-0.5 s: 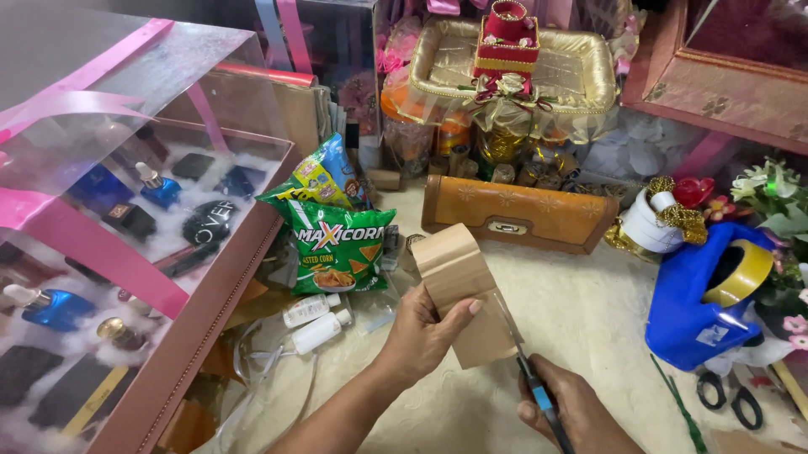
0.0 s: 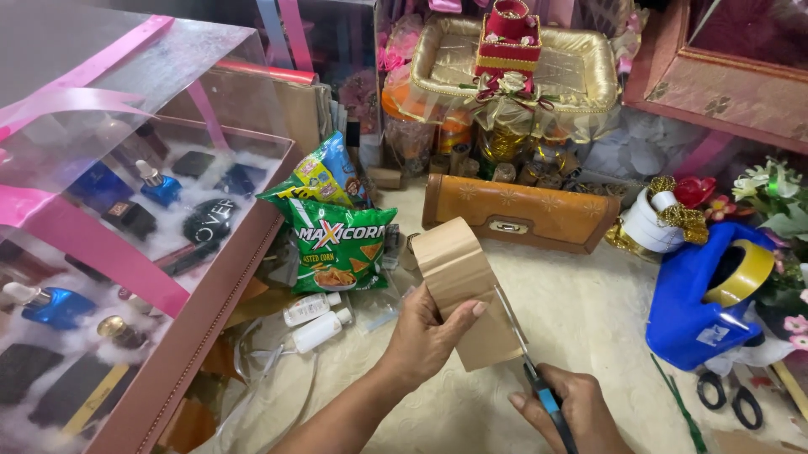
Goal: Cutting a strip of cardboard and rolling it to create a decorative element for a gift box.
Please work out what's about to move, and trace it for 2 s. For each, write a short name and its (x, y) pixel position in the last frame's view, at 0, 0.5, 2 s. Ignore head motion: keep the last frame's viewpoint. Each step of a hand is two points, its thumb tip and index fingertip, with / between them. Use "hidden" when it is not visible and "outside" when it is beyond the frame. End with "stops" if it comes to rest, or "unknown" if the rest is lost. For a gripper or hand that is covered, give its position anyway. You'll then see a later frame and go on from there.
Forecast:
brown cardboard strip: (465, 291) (466, 297) (480, 319)
scissors with blue and black handles: (537, 378) (536, 378) (561, 348)
left hand: (480, 304)/(479, 281) (478, 309)/(473, 280) (445, 270)/(433, 253)
right hand: (513, 395)/(543, 409) (510, 396)/(528, 401) (582, 380)/(572, 312)

